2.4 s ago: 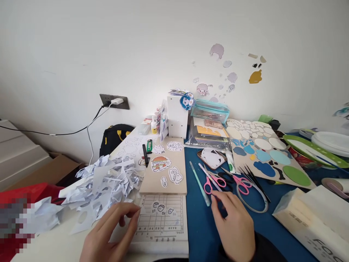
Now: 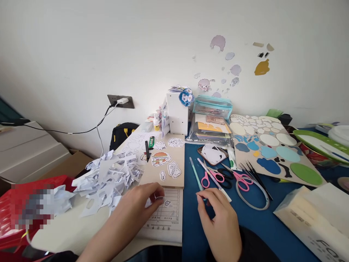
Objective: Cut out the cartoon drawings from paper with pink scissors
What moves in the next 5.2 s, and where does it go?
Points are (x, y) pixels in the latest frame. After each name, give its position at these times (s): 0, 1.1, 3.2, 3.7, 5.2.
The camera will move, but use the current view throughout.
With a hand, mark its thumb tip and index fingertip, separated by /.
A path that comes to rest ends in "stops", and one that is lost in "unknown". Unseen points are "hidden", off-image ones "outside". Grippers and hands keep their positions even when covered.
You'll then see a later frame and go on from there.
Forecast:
pink-handled scissors: (209, 175) (206, 175) (186, 181) (183, 202) hidden
small cartoon paper cutout: hidden hidden (188, 197) (169, 202) (166, 198)
left hand: (158, 197)/(161, 200) (134, 201)/(139, 200) (175, 191)/(178, 201) (168, 199)/(165, 217) (167, 196)/(161, 211)
right hand: (203, 196)/(196, 198) (215, 171)/(217, 168) (177, 200)/(179, 187) (170, 202)/(175, 211) unknown

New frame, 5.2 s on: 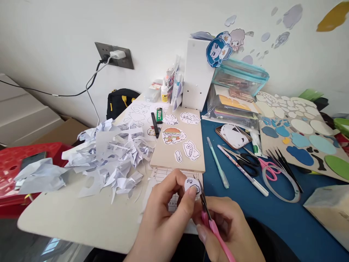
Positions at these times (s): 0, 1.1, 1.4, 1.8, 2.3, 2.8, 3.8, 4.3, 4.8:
pink-handled scissors: hidden (205, 217) (284, 249) hidden (222, 66) (222, 81) (229, 102) (230, 105) (235, 99)
small cartoon paper cutout: (193, 187) (190, 183) (251, 175) hidden hidden hidden hidden hidden hidden

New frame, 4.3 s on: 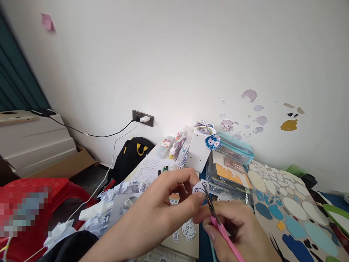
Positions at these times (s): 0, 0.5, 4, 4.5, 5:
pink-handled scissors: (216, 221) (217, 223) (219, 243) (209, 224) (202, 234)
small cartoon paper cutout: (201, 189) (200, 191) (206, 217) (202, 203) (202, 213)
smartphone: (26, 212) (26, 212) hidden hidden (40, 215)
white charging cable: (105, 179) (105, 179) hidden hidden (90, 188)
right hand: (205, 228)/(191, 230) (209, 230)/(193, 236) (207, 246)/(209, 246) (204, 220)/(205, 215) (201, 226)/(201, 224)

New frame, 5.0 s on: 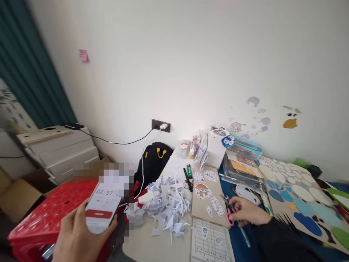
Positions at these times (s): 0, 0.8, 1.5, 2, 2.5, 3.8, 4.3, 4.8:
smartphone: (106, 201) (137, 203) hidden hidden (208, 184) (184, 143) stops
white charging cable: (142, 178) (140, 161) (106, 196) (133, 182) stops
left hand: (112, 213)/(89, 196) (136, 227)/(108, 189) (35, 200)/(35, 195) unknown
right hand: (227, 207)/(227, 206) (182, 153)/(155, 149) unknown

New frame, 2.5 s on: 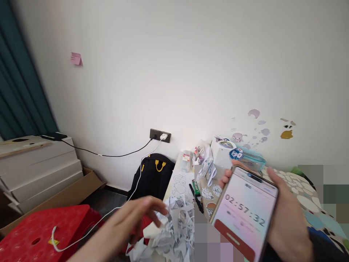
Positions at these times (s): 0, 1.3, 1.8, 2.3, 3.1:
pink-handled scissors: (253, 235) (253, 235) (253, 235) (253, 235) (256, 228)
smartphone: (244, 213) (189, 154) stops
left hand: (148, 193)/(158, 206) (190, 151)/(187, 151) unknown

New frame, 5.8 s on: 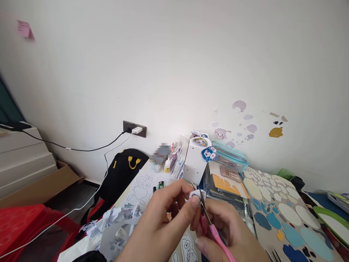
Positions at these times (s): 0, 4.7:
small cartoon paper cutout: (196, 196) (192, 205)
left hand: (203, 194)/(197, 215) (196, 202)/(188, 219)
right hand: (198, 244)/(191, 228) (195, 251)/(200, 249)

